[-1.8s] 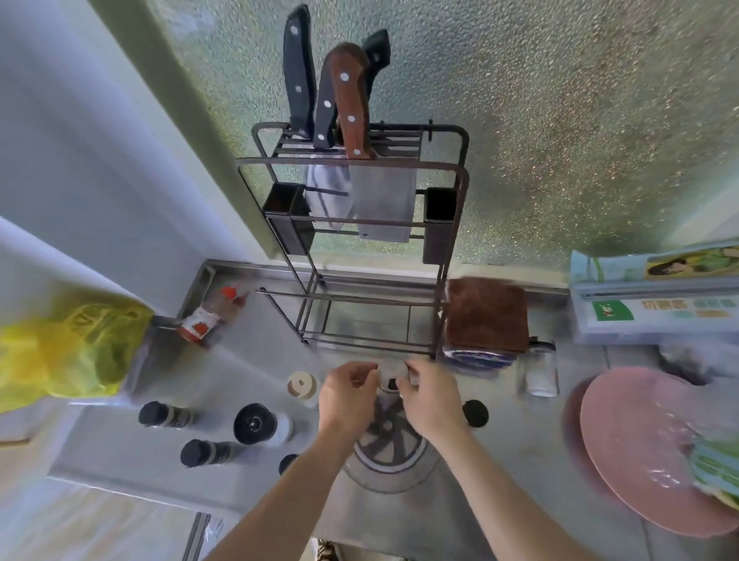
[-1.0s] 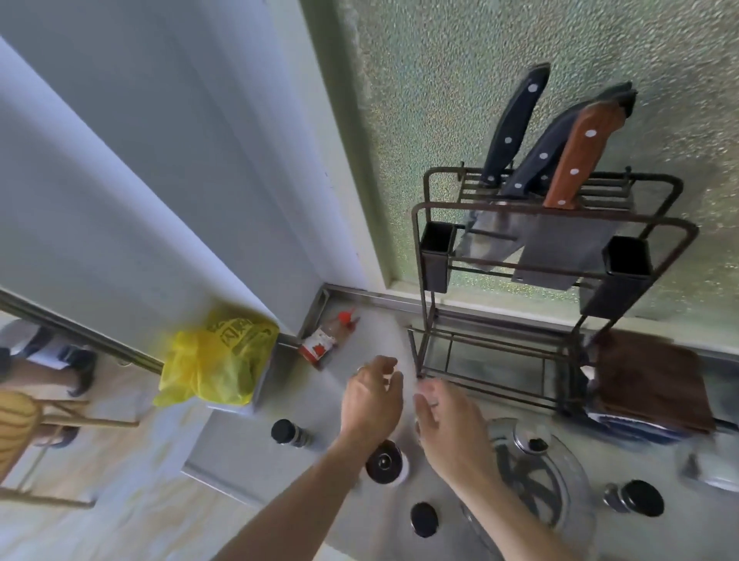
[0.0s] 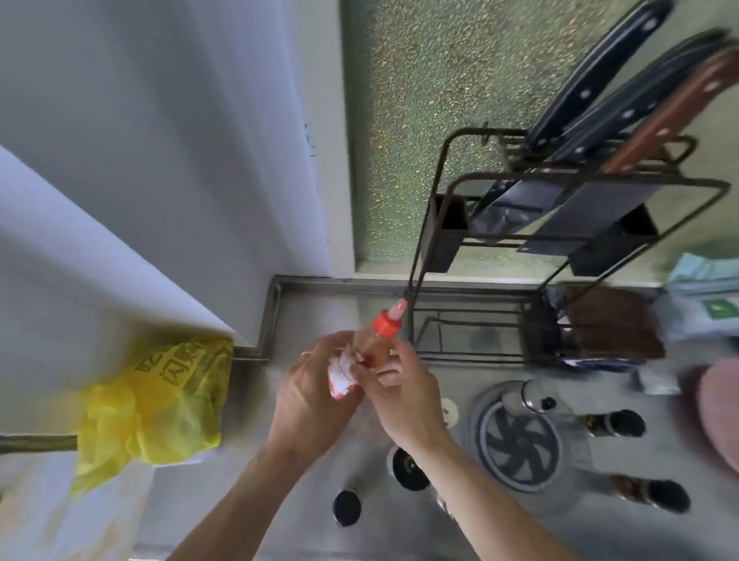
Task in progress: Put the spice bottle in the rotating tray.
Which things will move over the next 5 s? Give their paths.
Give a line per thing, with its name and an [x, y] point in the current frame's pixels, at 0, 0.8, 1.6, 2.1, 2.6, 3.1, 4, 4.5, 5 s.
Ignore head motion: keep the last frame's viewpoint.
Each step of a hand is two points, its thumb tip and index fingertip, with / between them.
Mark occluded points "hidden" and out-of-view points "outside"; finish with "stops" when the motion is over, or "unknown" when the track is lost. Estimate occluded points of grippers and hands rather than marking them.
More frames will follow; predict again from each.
red-capped sauce bottle: [365, 352] [504, 413] [517, 405] stops
white bottle with beige lid: [447, 413] [442, 419] [438, 415] [491, 430] [509, 435] [497, 431] stops
steel-lidded glass shaker of white seasoning: [658, 377] [658, 377] [658, 377] [658, 377] [658, 377] [664, 361] [660, 431] [576, 437] [576, 432]
left hand: [368, 382]/[356, 340] [475, 394]/[500, 392] [442, 402]/[450, 404] [491, 421]/[515, 436] [552, 436]/[580, 440] [720, 384]/[710, 394] [714, 445]/outside [607, 451]/[611, 442] [564, 476]/[573, 463]
right hand: [350, 367]/[368, 349] [507, 420]/[514, 413] [447, 420]/[455, 408] [518, 440]/[517, 441] [598, 449]/[589, 441] [717, 378]/[710, 369] [705, 453]/[712, 428] [605, 459]/[610, 437] [595, 495]/[608, 471]

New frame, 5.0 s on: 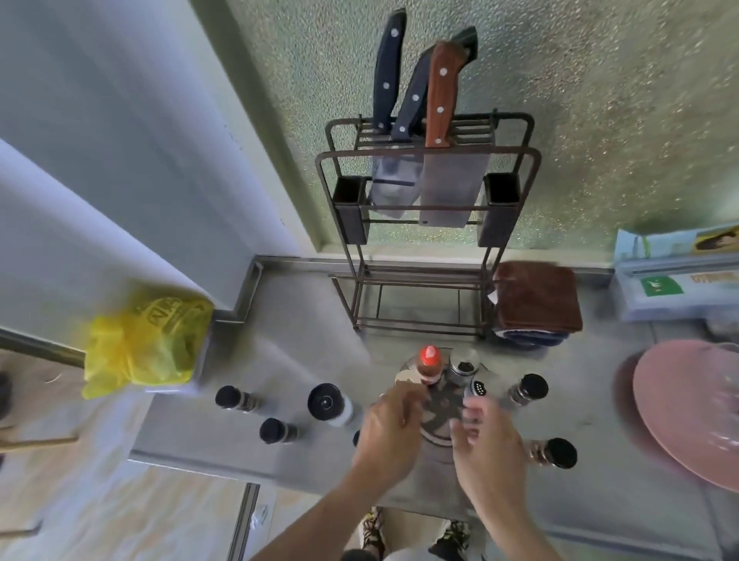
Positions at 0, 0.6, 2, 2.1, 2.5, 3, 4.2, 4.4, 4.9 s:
white grinder with wide black top: [329, 404] [325, 398] [415, 419] stops
black-capped jar of reddish spice: [553, 452] [553, 452] [553, 452] [553, 452] [554, 452] [480, 437] [439, 445] stops
black-capped spice jar: [528, 390] [528, 390] [528, 390] [528, 390] [528, 390] [528, 390] [511, 440] [477, 439] [469, 439]
left hand: [412, 401]/[425, 393] [313, 403]/[327, 402] [412, 415]/[407, 399] [428, 416]/[431, 391] [550, 468]/[561, 449] [477, 484]/[484, 448] [501, 497]/[511, 451] [486, 497]/[492, 458] [385, 505]/[390, 485]
right hand: [449, 424]/[463, 406] [326, 395]/[324, 396] [451, 417]/[458, 409] [499, 423]/[501, 414] [565, 445]/[562, 437] [487, 431]/[479, 422] [499, 454]/[507, 432] [470, 454]/[472, 425] [439, 452]/[438, 438]

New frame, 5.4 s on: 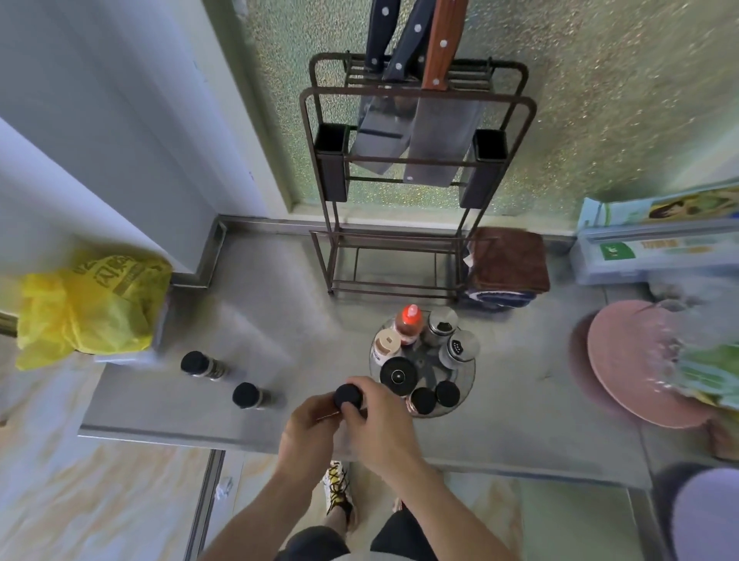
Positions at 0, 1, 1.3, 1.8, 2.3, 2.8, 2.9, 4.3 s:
black-capped spice jar: [348, 399] [470, 375] [467, 374] [460, 372] stops
black-capped spice jar: [251, 396] [251, 396] [251, 396] [240, 395] [308, 359] [462, 337] [458, 339] [322, 296]
black-capped spice jar: [202, 365] [202, 365] [202, 365] [203, 366] [251, 329] [431, 327] [435, 332] [305, 303]
left hand: [337, 425]/[353, 403] [428, 405]/[440, 391] [314, 383]/[323, 371] [184, 383]/[199, 349] [253, 347]/[255, 321] [418, 345]/[430, 323] [426, 344]/[435, 323] [354, 349]/[349, 339]
right hand: [345, 401]/[345, 377] [468, 381]/[469, 373] [434, 350]/[433, 344] [229, 399]/[230, 377] [299, 374]/[302, 352] [451, 355]/[457, 329] [448, 358]/[452, 332] [492, 354]/[489, 347]

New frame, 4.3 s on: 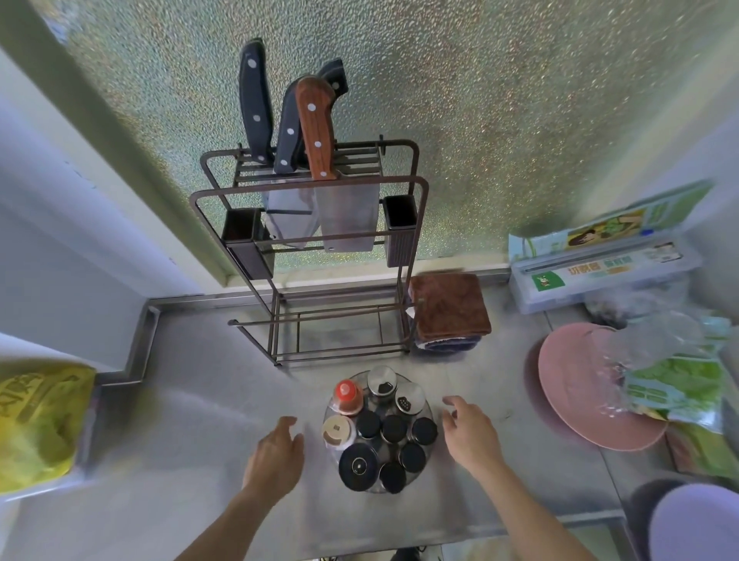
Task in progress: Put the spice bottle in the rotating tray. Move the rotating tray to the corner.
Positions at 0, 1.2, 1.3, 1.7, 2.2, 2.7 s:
clear round rotating tray: [381, 434] [296, 437] [260, 434] [173, 379] [185, 355] [154, 352]
left hand: [300, 433]/[296, 421] [249, 470]/[253, 456] [214, 458]/[217, 448] [121, 400]/[127, 400] [142, 375]/[147, 375] [144, 360]/[146, 333]
right hand: [445, 411]/[442, 401] [344, 425]/[341, 427] [307, 422]/[306, 426] [224, 378]/[219, 380] [227, 351]/[227, 357] [161, 357]/[175, 324]

